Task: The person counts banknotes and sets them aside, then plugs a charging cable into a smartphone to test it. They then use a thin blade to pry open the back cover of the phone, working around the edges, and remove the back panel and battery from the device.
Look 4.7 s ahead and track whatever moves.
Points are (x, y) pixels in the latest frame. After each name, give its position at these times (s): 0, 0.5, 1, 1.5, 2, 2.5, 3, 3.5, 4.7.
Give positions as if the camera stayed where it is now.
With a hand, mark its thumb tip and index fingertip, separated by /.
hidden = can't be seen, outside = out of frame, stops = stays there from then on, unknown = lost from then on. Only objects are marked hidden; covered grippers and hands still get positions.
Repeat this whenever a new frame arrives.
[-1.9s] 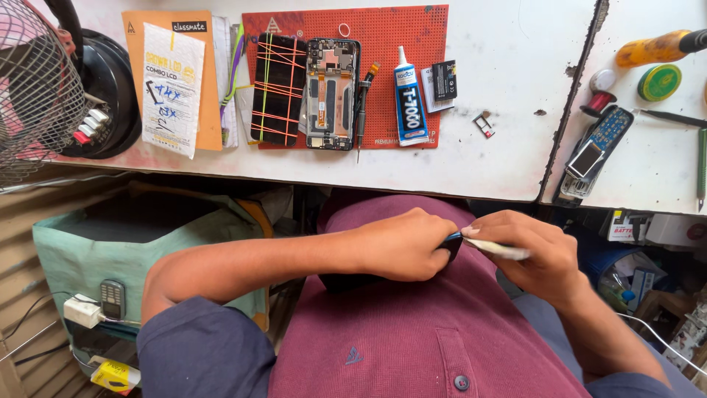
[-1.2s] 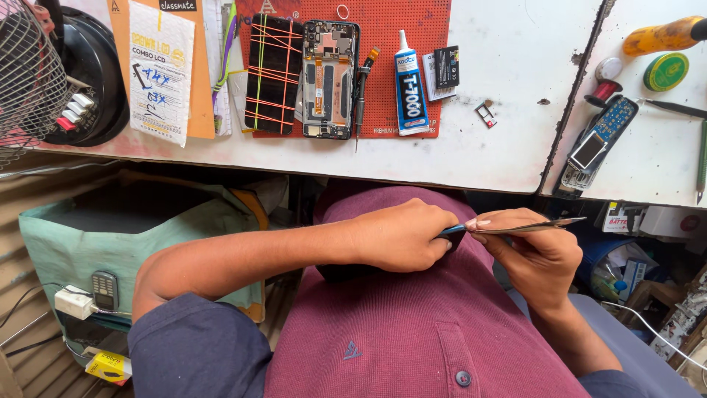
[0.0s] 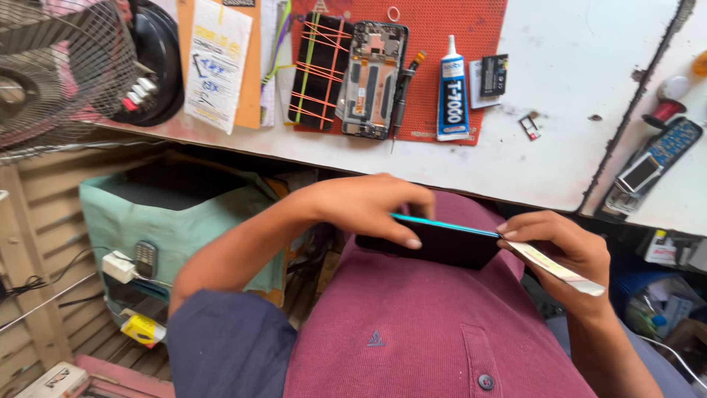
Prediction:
black smartphone with teal edge: (433, 241) (436, 236) (429, 213) (429, 86) (415, 115) (411, 129) (418, 122) (430, 144) (458, 228)
thin metal pry blade: (552, 268) (566, 286) (543, 231) (596, 201) (605, 209) (582, 202) (520, 219) (576, 180) (568, 259)
left hand: (411, 249)/(423, 227) (392, 243)/(417, 215) (438, 205)/(434, 181) (411, 153)/(415, 107) (439, 167)/(429, 124) (442, 179)/(430, 133) (438, 174)/(431, 135) (450, 189)/(450, 160) (471, 233)/(468, 212)
right hand: (507, 247)/(511, 234) (508, 250)/(518, 239) (500, 227)/(496, 217) (537, 196)/(541, 191) (517, 198)/(534, 188) (513, 196)/(525, 185) (504, 202)/(509, 182) (507, 188)/(515, 174) (494, 229)/(512, 219)

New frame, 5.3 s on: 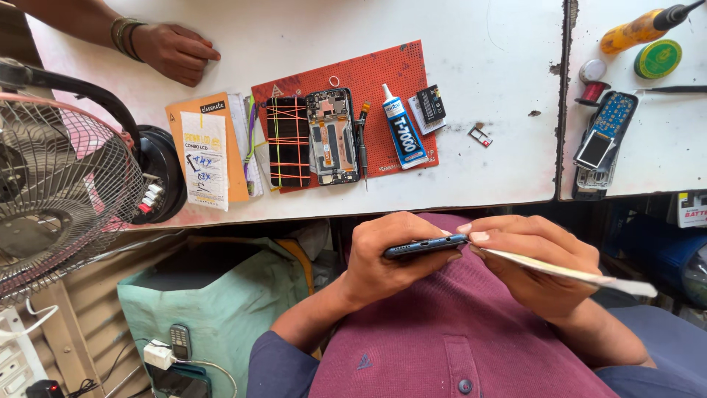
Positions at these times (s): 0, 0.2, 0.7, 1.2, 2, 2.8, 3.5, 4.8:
black smartphone with teal edge: (425, 245) (434, 245) (448, 232) (457, 243) (432, 262) (440, 260) (459, 262) (400, 250)
thin metal pry blade: (566, 272) (552, 283) (531, 292) (574, 271) (520, 259) (526, 270) (500, 303) (479, 238)
left hand: (453, 254)/(448, 237) (459, 256)/(452, 236) (463, 253)/(458, 229) (457, 259)/(458, 235) (438, 276)/(433, 258) (447, 272)/(435, 263) (459, 273)/(443, 270) (361, 252)/(367, 234)
right hand: (473, 246)/(479, 228) (500, 262)/(488, 237) (514, 251)/(497, 226) (508, 254)/(496, 239) (458, 260)/(460, 243) (464, 259)/(463, 245) (494, 262)/(468, 250) (475, 253)/(464, 243)

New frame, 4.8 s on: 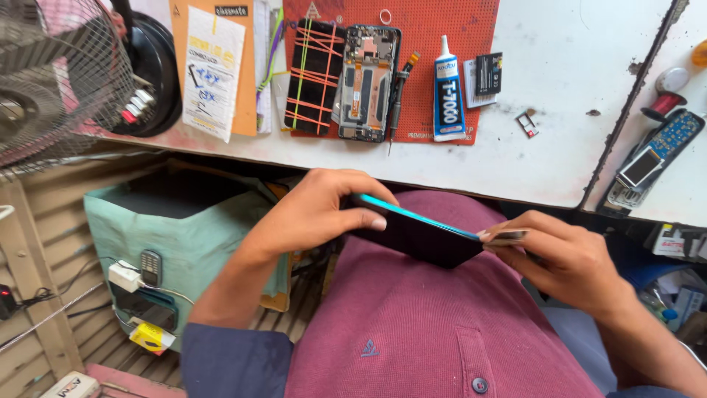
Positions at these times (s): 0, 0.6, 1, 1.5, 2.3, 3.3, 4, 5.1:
black smartphone with teal edge: (420, 232) (414, 223) (417, 224) (430, 211) (444, 214) (448, 221) (475, 232) (501, 243)
thin metal pry blade: (505, 237) (469, 253) (474, 257) (513, 149) (537, 185) (493, 204) (609, 189) (594, 190)
left hand: (378, 225)/(387, 206) (403, 205)/(407, 199) (407, 206)/(412, 200) (416, 186)/(412, 170) (444, 177)/(443, 171) (451, 185)/(449, 181) (501, 211)/(499, 198) (537, 236)/(534, 214)
right hand: (495, 251)/(488, 238) (462, 248)/(462, 229) (461, 246)/(461, 228) (496, 194)/(500, 181) (475, 199)/(486, 179) (472, 200)/(480, 190) (531, 208)/(542, 193) (575, 221)/(572, 201)

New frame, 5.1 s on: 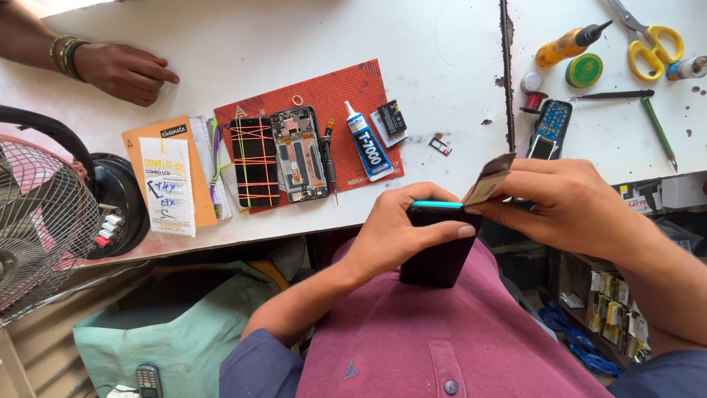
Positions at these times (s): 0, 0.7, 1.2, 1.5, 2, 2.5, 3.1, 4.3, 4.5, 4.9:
black smartphone with teal edge: (440, 248) (448, 249) (450, 252) (455, 256) (454, 257) (453, 256) (444, 258) (401, 290) (408, 289) (413, 294)
thin metal pry blade: (488, 181) (492, 223) (493, 221) (501, 242) (490, 228) (500, 209) (494, 180) (468, 285) (460, 316) (467, 333)
left hand: (463, 232)/(458, 214) (469, 234)/(476, 213) (473, 232)/(480, 215) (477, 239)/(485, 220) (482, 234)/(487, 214) (461, 216)/(488, 216) (451, 240)/(472, 223) (404, 303)/(386, 307) (402, 286)/(389, 307) (402, 294)/(387, 316)
right hand: (486, 210)/(477, 195) (489, 226)/(472, 208) (487, 221)/(473, 205) (497, 223)/(474, 213) (502, 219)/(468, 206) (500, 214)/(478, 210) (474, 217)/(466, 200) (433, 280)/(424, 269) (435, 289)/(421, 273) (438, 303)/(425, 287)

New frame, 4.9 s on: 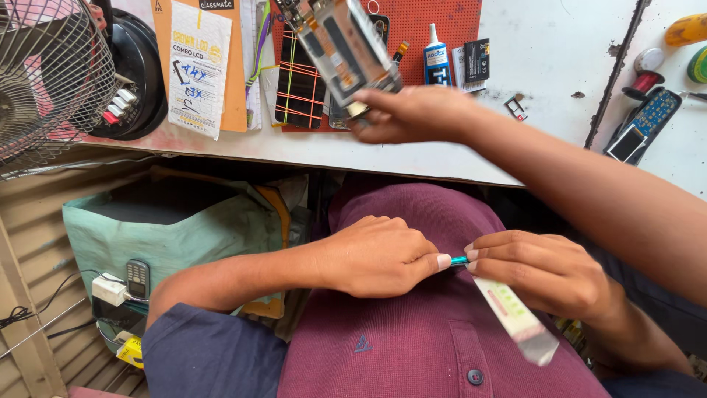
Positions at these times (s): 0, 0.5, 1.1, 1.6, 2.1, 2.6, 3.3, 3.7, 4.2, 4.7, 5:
black smartphone with teal edge: (453, 263) (437, 264) (431, 267) (434, 264) (399, 275) (401, 269) (396, 270) (404, 260) (416, 112) (439, 95) (444, 98)
thin metal pry blade: (515, 318) (484, 311) (488, 314) (479, 309) (486, 281) (494, 254) (469, 314) (558, 90) (556, 99) stops
left hand: (444, 260)/(414, 278) (427, 265)/(449, 261) (422, 272)/(457, 258) (433, 269)/(456, 258) (435, 263)/(449, 258) (435, 260)/(456, 258) (436, 261)/(441, 265) (424, 247)/(445, 247) (377, 90)/(402, 66) (430, 82)/(402, 19) (474, 138)/(411, 30)
right hand: (486, 280)/(479, 260) (489, 276)/(471, 258) (489, 280)/(466, 259) (467, 272)/(455, 256) (475, 260)/(456, 247) (475, 256)/(460, 244) (476, 273)/(449, 252) (532, 135)/(558, 106) (495, 168)/(504, 141) (463, 179)/(460, 132) (465, 179)/(473, 132)

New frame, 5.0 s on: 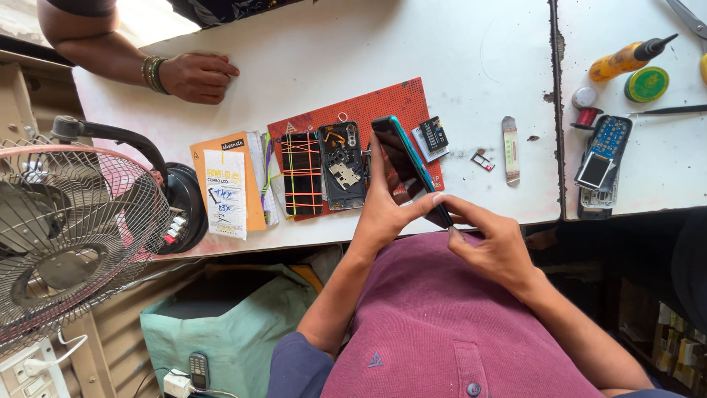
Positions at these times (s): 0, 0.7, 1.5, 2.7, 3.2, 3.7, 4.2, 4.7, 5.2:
black smartphone with teal edge: (411, 171) (424, 190) (436, 196) (436, 201) (435, 214) (433, 222) (439, 224) (452, 222) (436, 218)
teal phone back cover: hidden hidden hidden hidden (441, 211) (441, 221) (449, 224) (461, 222) (462, 221)
left hand: (440, 198)/(372, 129) (445, 225)/(389, 142) (457, 234)/(402, 160) (454, 237)/(412, 152) (438, 246)/(429, 162) (434, 256)/(440, 174) (441, 258)/(442, 172) (447, 260)/(447, 169) (434, 244)/(450, 188)
right hand: (452, 230)/(445, 191) (465, 208)/(453, 165) (457, 190)/(452, 168) (456, 177)/(448, 169) (442, 188)/(440, 183) (440, 198)/(443, 193) (451, 200)/(454, 196) (465, 203)/(468, 195) (467, 200)/(475, 194)

